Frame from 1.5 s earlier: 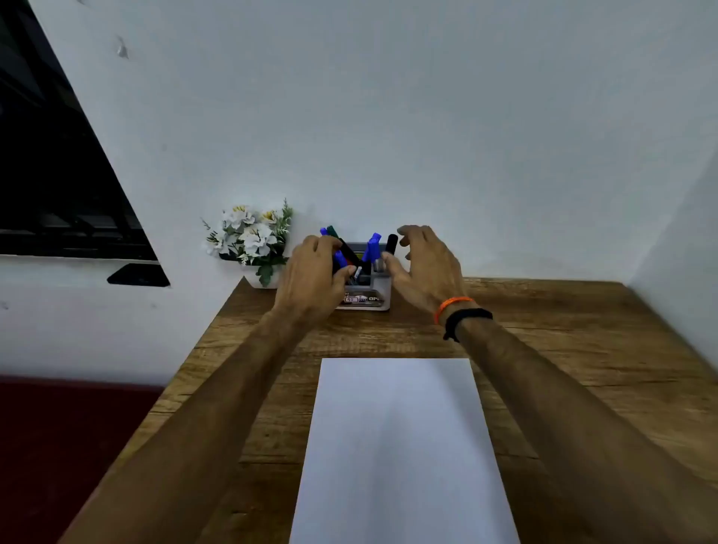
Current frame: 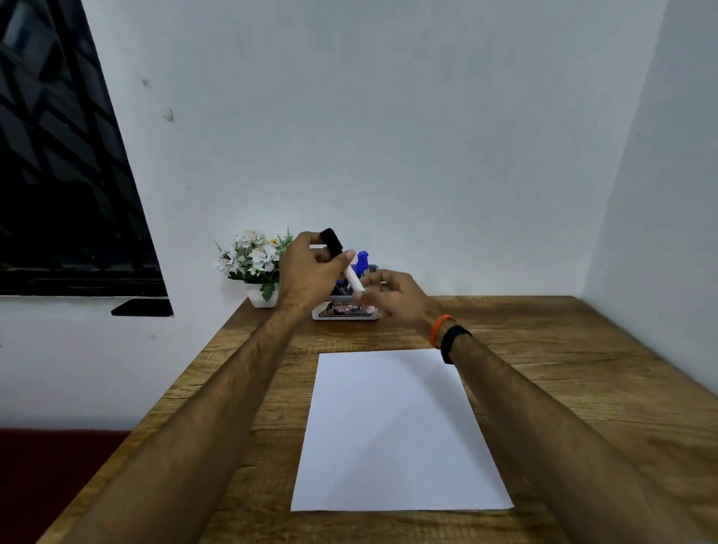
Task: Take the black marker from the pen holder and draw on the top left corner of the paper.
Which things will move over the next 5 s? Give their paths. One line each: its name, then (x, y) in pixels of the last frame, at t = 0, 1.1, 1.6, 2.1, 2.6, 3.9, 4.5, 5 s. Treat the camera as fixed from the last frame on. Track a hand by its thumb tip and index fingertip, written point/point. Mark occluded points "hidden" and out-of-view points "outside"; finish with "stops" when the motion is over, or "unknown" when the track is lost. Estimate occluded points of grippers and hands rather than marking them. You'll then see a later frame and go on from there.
white-barrelled black marker: (350, 273) (393, 300) (390, 311) (391, 313) (388, 317) (403, 349) (391, 366) (369, 390)
black marker cap: (331, 240) (345, 320) (346, 330) (327, 342) (309, 354) (313, 372) (309, 372) (305, 379)
white sheet of paper: (395, 424) (395, 424) (395, 424) (395, 424) (394, 425) (440, 407) (417, 422) (417, 422)
left hand: (351, 251)/(327, 241) (367, 319)/(369, 330) (369, 328)/(371, 342) (372, 331)/(375, 344) (345, 379)/(346, 351) (347, 400)/(361, 381) (340, 398)/(349, 389) (323, 415)/(347, 396)
right hand: (355, 295)/(359, 288) (355, 302)/(364, 321) (357, 311)/(374, 327) (359, 312)/(382, 327) (371, 304)/(356, 316) (362, 364)/(361, 354) (361, 378)/(345, 380) (332, 410)/(323, 404)

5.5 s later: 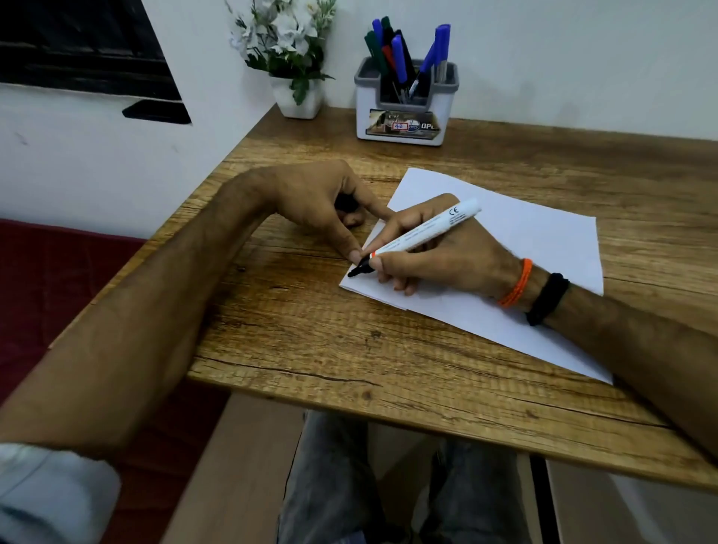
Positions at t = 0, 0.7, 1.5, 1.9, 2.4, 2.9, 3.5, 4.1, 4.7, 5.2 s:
white-barrelled black marker: (422, 233) (417, 236) (418, 237) (419, 235) (442, 202) (482, 151) (476, 155) (452, 169) (420, 167) (414, 101)
black marker cap: (346, 203) (346, 203) (346, 204) (346, 203) (345, 199) (363, 146) (380, 149) (396, 151) (387, 124) (405, 24)
left hand: (360, 257)/(402, 224) (360, 255)/(400, 221) (361, 257)/(405, 222) (361, 257)/(401, 223) (368, 256)/(397, 230) (369, 162)/(387, 151) (386, 162)/(395, 144) (388, 150)/(393, 132) (389, 121)/(395, 100) (416, 17)/outside
right hand: (373, 258)/(366, 257) (369, 261)/(363, 255) (369, 262)/(363, 257) (373, 258)/(366, 255) (387, 218)/(382, 210) (467, 137)/(435, 142) (463, 148)/(449, 151) (442, 164)/(435, 164) (427, 156)/(413, 178) (447, 111)/(434, 128)

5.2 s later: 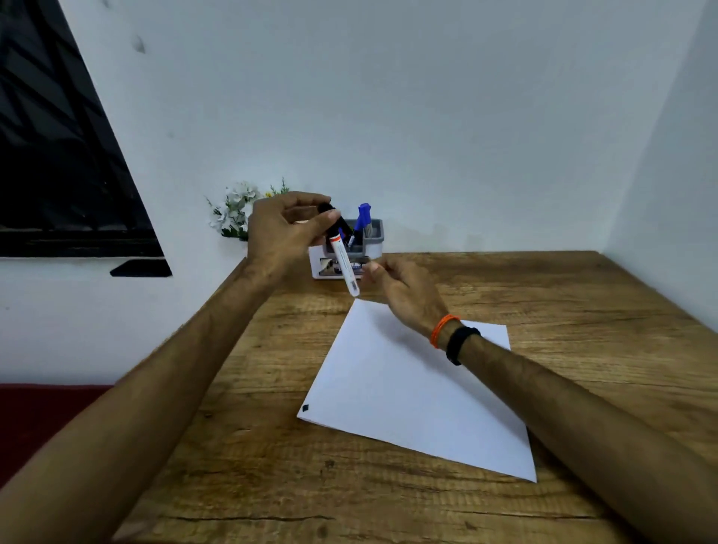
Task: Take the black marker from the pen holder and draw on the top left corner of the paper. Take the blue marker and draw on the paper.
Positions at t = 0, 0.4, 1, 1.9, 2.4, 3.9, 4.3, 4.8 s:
white-barrelled black marker: (343, 262) (372, 208) (372, 210) hidden hidden (363, 227) stops
black marker cap: (329, 219) (360, 161) (369, 175) hidden hidden (359, 208) stops
thick blue marker with black and silver barrel: (367, 224) hidden hidden (374, 225) (371, 208) (384, 309) (377, 312) (364, 340)
wide blue marker cap: (366, 212) hidden hidden (372, 212) (368, 178) (331, 332) (318, 330) (297, 339)
left hand: (335, 214)/(327, 202) (369, 156)/(356, 148) (376, 174)/(369, 169) (371, 210)/(368, 204) (373, 182)/(367, 174) (366, 325)/(371, 333) (360, 335)/(366, 327) (330, 364)/(345, 346)
right hand: (371, 263)/(365, 274) (381, 249)/(390, 234) (372, 246)/(384, 228) (369, 246)/(384, 230) (368, 250)/(384, 231) (351, 308)/(372, 319) (352, 309)/(360, 315) (324, 366)/(320, 366)

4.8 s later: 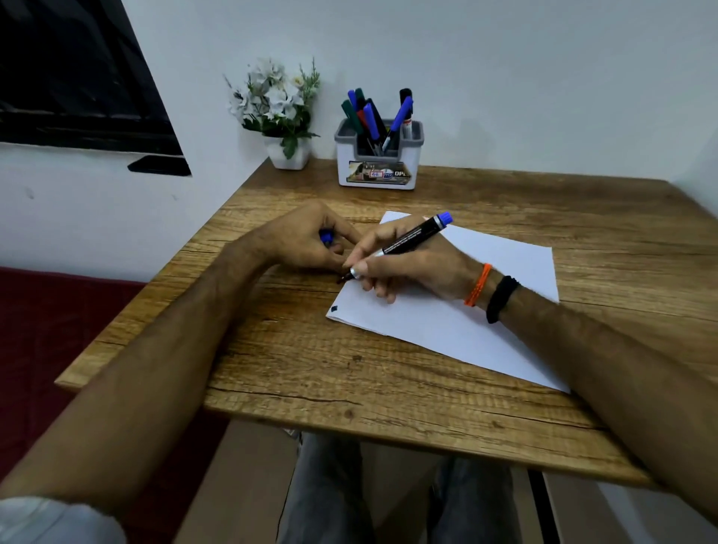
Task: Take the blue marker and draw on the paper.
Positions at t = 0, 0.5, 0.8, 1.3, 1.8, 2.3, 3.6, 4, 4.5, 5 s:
thick blue marker with black and silver barrel: (401, 245) (395, 256) (392, 256) (393, 256) (394, 255) (395, 254) (427, 204) (437, 188) (419, 195) (404, 209)
wide blue marker cap: (326, 238) (322, 239) (322, 239) (323, 239) (323, 240) (323, 239) (324, 218) (336, 194) (355, 193) (354, 204)
left hand: (360, 268)/(378, 250) (343, 286)/(377, 251) (342, 284)/(374, 250) (341, 283)/(373, 250) (344, 284)/(375, 251) (344, 284)/(375, 250) (350, 235)/(359, 208) (351, 202)/(365, 193) (363, 198)/(368, 188) (351, 173)/(370, 197)
right hand: (356, 266)/(351, 267) (353, 279)/(350, 282) (351, 280)/(348, 282) (352, 281)/(349, 282) (355, 279)/(352, 283) (357, 279)/(352, 281) (383, 208)/(382, 209) (424, 182)/(400, 179) (409, 187)/(400, 189) (394, 197)/(400, 210)

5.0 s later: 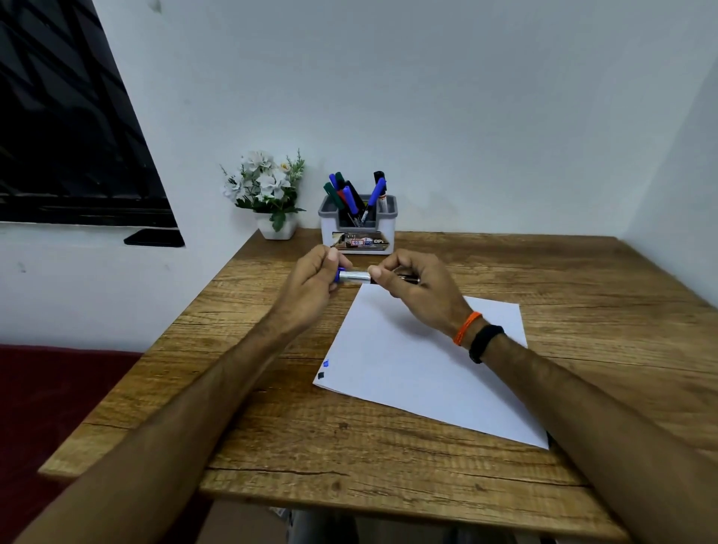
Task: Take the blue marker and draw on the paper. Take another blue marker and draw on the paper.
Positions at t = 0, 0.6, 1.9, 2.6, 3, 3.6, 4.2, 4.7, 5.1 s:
thick blue marker with black and silver barrel: (381, 278) (386, 276) (384, 180) (391, 202) stops
wide blue marker cap: (337, 275) (347, 272) (384, 142) (394, 189) stops
slim blue marker with black barrel: (353, 210) (353, 210) (353, 210) (353, 210) (355, 206) (349, 157) (383, 252) (390, 282) (395, 285)
slim blue marker cap: (350, 200) (350, 200) (350, 200) (350, 200) (348, 193) (327, 133) (332, 260) (347, 297) (344, 303)
left hand: (333, 249)/(351, 269) (343, 250)/(353, 264) (394, 148)/(385, 135) (356, 171)/(350, 167) (361, 196)/(346, 179) (332, 118)/(327, 112) (352, 262)/(357, 254) (372, 292)/(375, 298) (377, 296)/(383, 300)
right hand: (372, 269)/(378, 280) (376, 270)/(384, 279) (383, 223)/(405, 196) (383, 223)/(396, 205) (380, 231)/(395, 205) (378, 223)/(407, 202) (366, 250)/(357, 255) (369, 279)/(381, 292) (371, 283)/(388, 295)

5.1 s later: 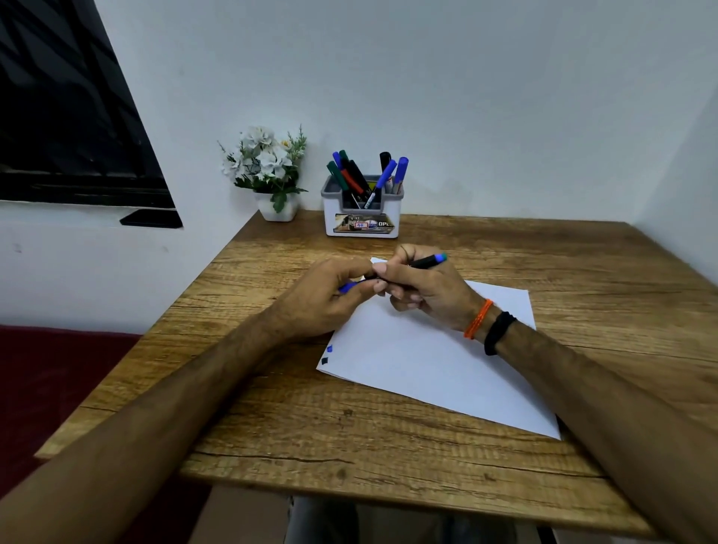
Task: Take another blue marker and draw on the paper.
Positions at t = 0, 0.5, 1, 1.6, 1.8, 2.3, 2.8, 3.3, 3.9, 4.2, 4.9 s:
slim blue marker with black barrel: (402, 269) (397, 282) (384, 298) stops
slim blue marker cap: (349, 287) (317, 291) stops
left hand: (384, 280)/(389, 285) (353, 319)/(361, 295) (344, 317)/(360, 301) stops
right hand: (378, 266)/(395, 279) (373, 278)/(356, 289) (348, 321)/(341, 325) stops

